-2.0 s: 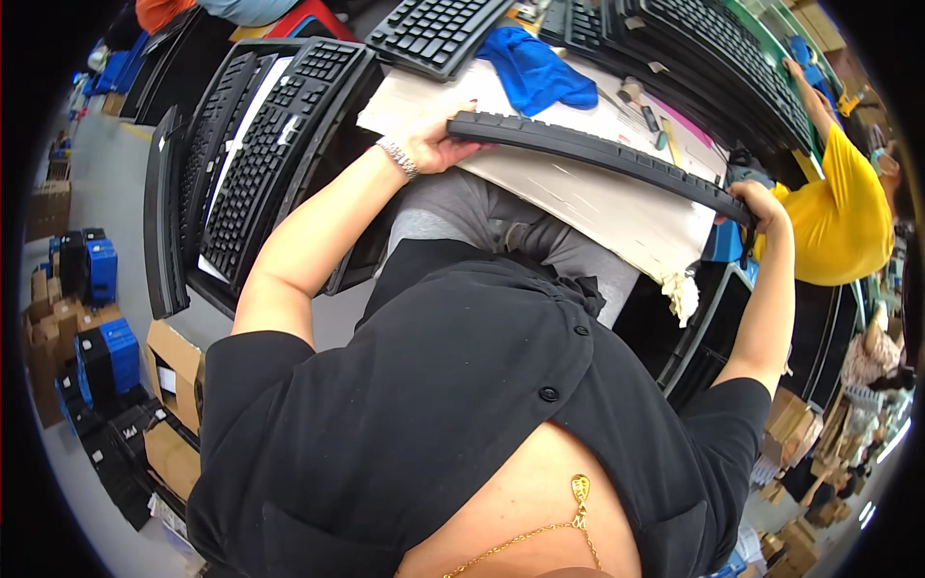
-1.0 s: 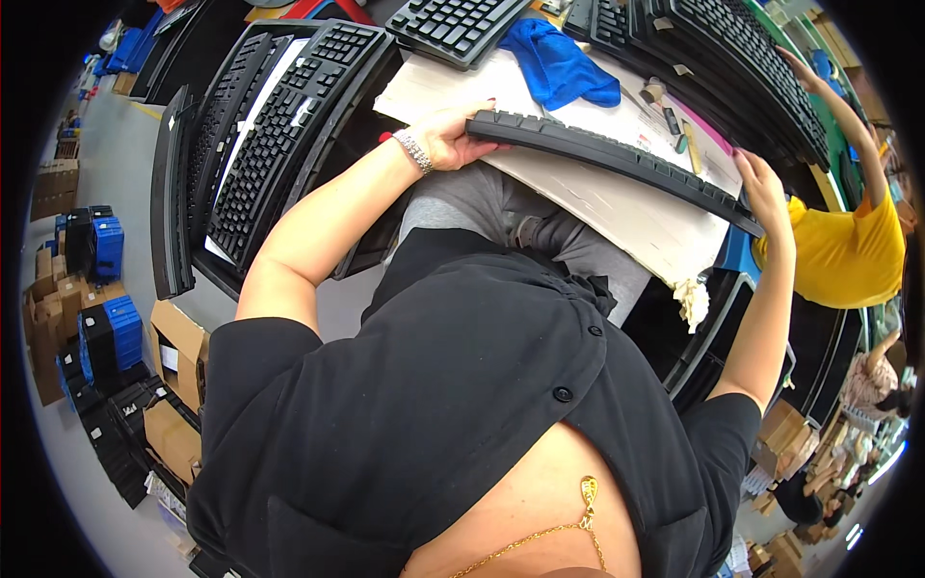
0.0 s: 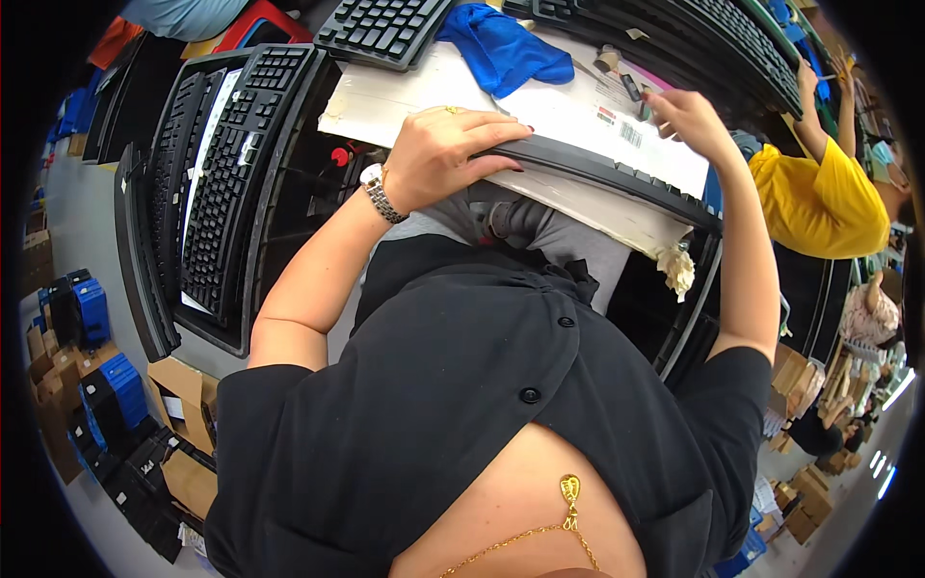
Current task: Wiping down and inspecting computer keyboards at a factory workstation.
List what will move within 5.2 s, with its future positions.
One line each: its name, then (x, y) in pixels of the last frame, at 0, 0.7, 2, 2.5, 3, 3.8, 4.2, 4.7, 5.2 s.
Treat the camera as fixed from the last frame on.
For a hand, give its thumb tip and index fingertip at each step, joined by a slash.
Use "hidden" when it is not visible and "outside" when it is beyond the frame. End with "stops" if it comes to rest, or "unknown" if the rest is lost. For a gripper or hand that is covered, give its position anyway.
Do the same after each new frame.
black keyboard: (590, 165) (572, 173) (561, 164) (553, 156) (548, 155) (573, 157) (574, 163) (578, 161) (556, 156)
blue cloth: (503, 51) (503, 51) (503, 51) (503, 51) (503, 51) (503, 51) (489, 42) outside (557, 125)
small green eraser block: (645, 110) (627, 103) (567, 151) (558, 142) (547, 140) (590, 109) stops
left hand: (513, 164)/(523, 131) (510, 175)/(519, 150) (519, 166)/(524, 138) stops
right hand: (644, 110)/(651, 119) (631, 119)/(628, 109) (576, 148)/(566, 142) (578, 144)/(570, 140) (579, 146)/(572, 140) (617, 86)/(617, 85) (539, 64)/(547, 63) outside (591, 131)/(583, 117)

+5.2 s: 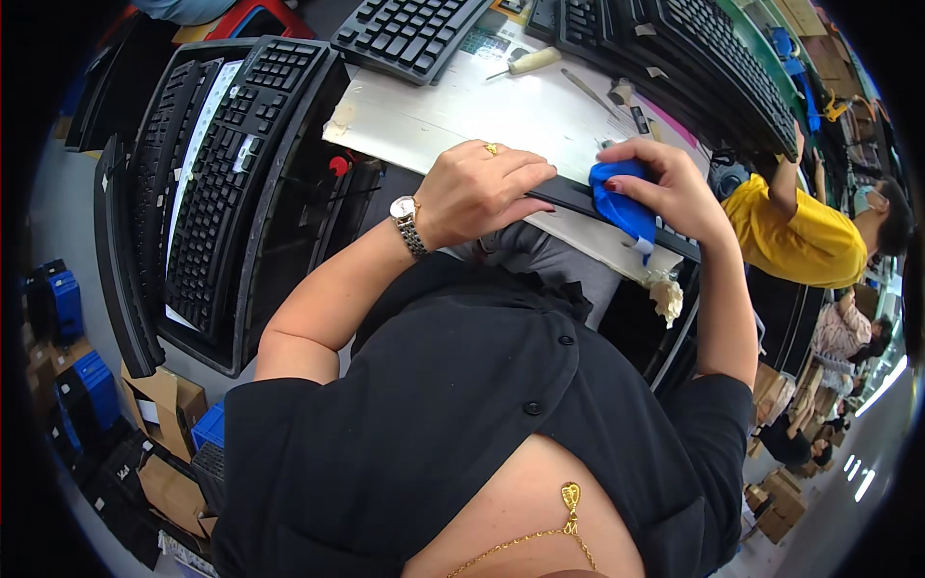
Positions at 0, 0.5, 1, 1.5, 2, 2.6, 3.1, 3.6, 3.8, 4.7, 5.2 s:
black keyboard: (578, 198) (571, 198) (581, 195) (583, 189) (579, 190) (588, 180) (596, 195) (610, 211) (603, 211) (594, 216) (606, 225)
blue cloth: (622, 202) (615, 207) (625, 199) (627, 184) (615, 171) (621, 159) (631, 178) (687, 117) (579, 104) (586, 124) (586, 124)
left hand: (545, 201)/(550, 175) (546, 205)/(548, 176) (552, 197)/(550, 168) (559, 192)/(554, 166) (560, 195)/(555, 168) (558, 191)/(556, 161) (557, 198)/(554, 162) (544, 204)/(546, 169) (539, 211)/(545, 177) (540, 224)/(551, 194) (529, 226)/(549, 207)
right hand: (614, 175)/(606, 159) (588, 187)/(584, 178) (599, 183)/(598, 176) (608, 180)/(608, 176) (613, 182)/(612, 178) (634, 190)/(635, 187) (654, 201)/(656, 196) (699, 92)/(700, 77) (628, 118)/(633, 108) (649, 223)/(652, 200) (651, 138)/(655, 142)

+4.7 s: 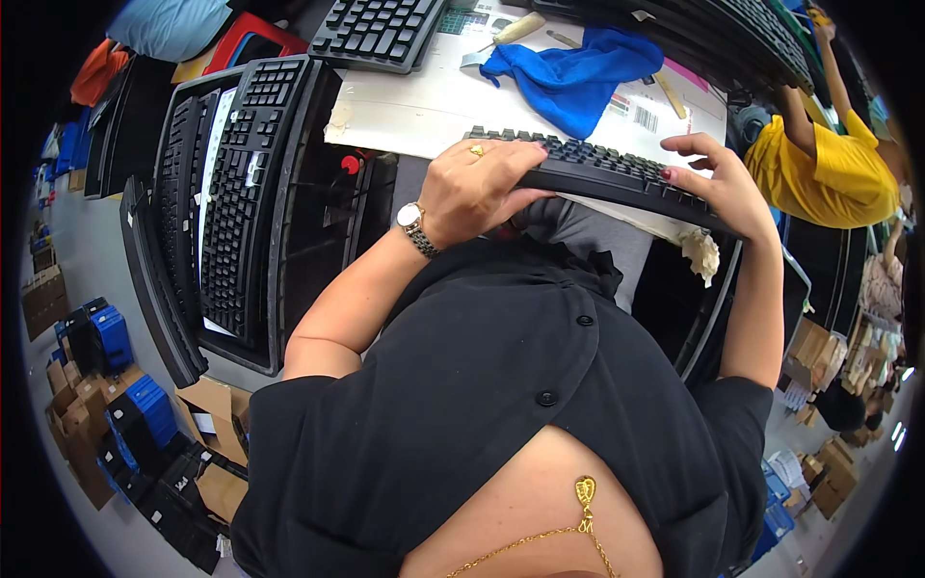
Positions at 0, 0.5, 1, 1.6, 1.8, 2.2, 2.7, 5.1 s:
black keyboard: (601, 172) (614, 179) (612, 173) (611, 171) (611, 171) (599, 159) (591, 139) hidden
blue cloth: (574, 81) (574, 81) (568, 79) (516, 42) stops
small green eraser block: (582, 82) (582, 82) (582, 82) (582, 82) (582, 82) (594, 71) (593, 123) (596, 123)
left hand: (544, 187)/(545, 152) (534, 191)/(548, 167) (535, 186)/(546, 161) (539, 184)/(549, 159) (540, 182)/(549, 157) (544, 170)/(552, 140) (553, 148)/(553, 118) unknown
right hand: (664, 173)/(666, 150) (657, 88)/(663, 92) (579, 17)/(596, 29) (608, 23)/(617, 33) (606, 67)/(617, 68) (599, 82)/(604, 80) (620, 128)/(607, 121) (623, 134)/(608, 121)

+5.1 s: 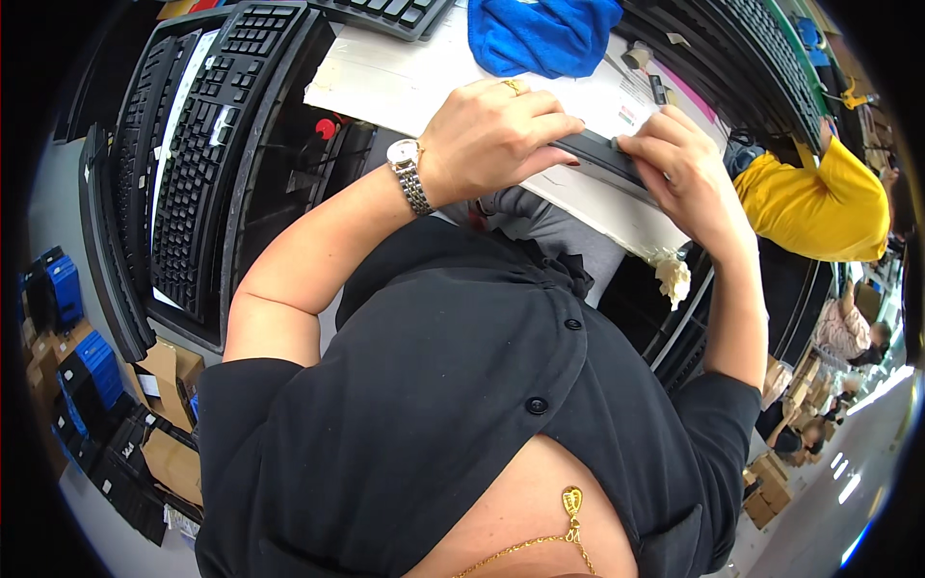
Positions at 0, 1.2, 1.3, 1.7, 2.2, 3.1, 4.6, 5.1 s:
black keyboard: hidden (601, 155) (599, 154) (602, 162) (600, 167) (603, 160) (613, 173) (622, 179)
blue cloth: (541, 35) (541, 35) (541, 35) (541, 35) (541, 30) (648, 161) (593, 144) (658, 145)
small green eraser block: (614, 143) (617, 145) (611, 141) (654, 113) (623, 90) stops
right hand: (634, 156)/(622, 140) (634, 154)/(623, 140) (638, 160)/(627, 146) (658, 114)/(654, 109) (590, 39)/(601, 43) (642, 156)/(633, 144) (579, 130)/(586, 130) (677, 113)/(680, 111)

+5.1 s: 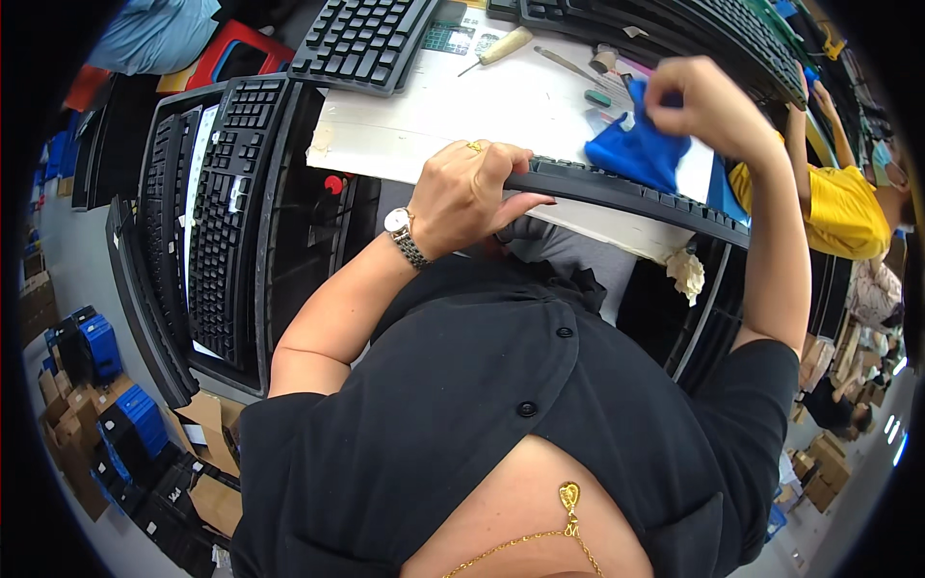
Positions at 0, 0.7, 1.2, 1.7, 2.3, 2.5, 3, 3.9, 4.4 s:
black keyboard: (604, 186) (644, 181) (643, 181) (640, 190) (559, 164) (524, 163) (550, 181) (566, 176) (547, 171)
blue cloth: (639, 144) (530, 31) stops
small green eraser block: (597, 98) (597, 98) (597, 98) (597, 98) (597, 98) (597, 98) (592, 95) (725, 221) (715, 213)
left hand: (540, 198)/(526, 156) (536, 166)/(514, 126) (531, 169)/(512, 129) (518, 179)/(509, 135) (440, 178)/(443, 117) (556, 198)/(591, 149) (587, 194)/(639, 186) (584, 182)/(642, 178) (586, 177)/(644, 173)
right hand: (647, 108)/(651, 105) (813, 200)/(795, 185) (767, 220)/(749, 197) (757, 222)/(741, 201) (708, 184)/(690, 167) (710, 182)/(692, 168) (599, 97)/(595, 87) (712, 230)/(720, 216) (716, 225)/(720, 216)

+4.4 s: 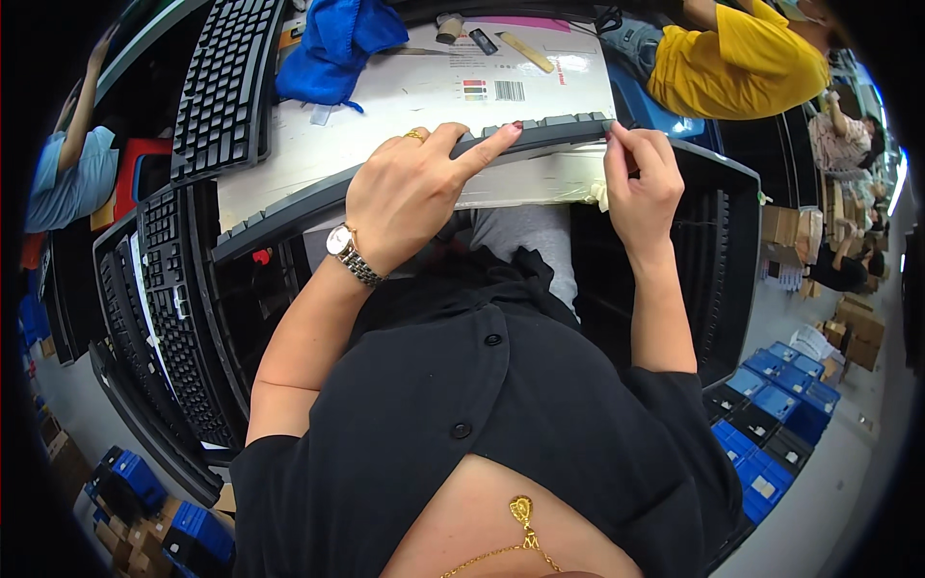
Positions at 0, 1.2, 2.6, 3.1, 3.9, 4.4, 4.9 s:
small green eraser block: (608, 127) (603, 124) (603, 122) (640, 113) (592, 120) (595, 120) (586, 123)
right hand: (623, 138)/(623, 127) (621, 134)/(618, 129) (617, 134)/(615, 130) (653, 128)/(645, 114) (615, 125)/(598, 114) (612, 126)/(598, 116) (604, 126)/(588, 116)

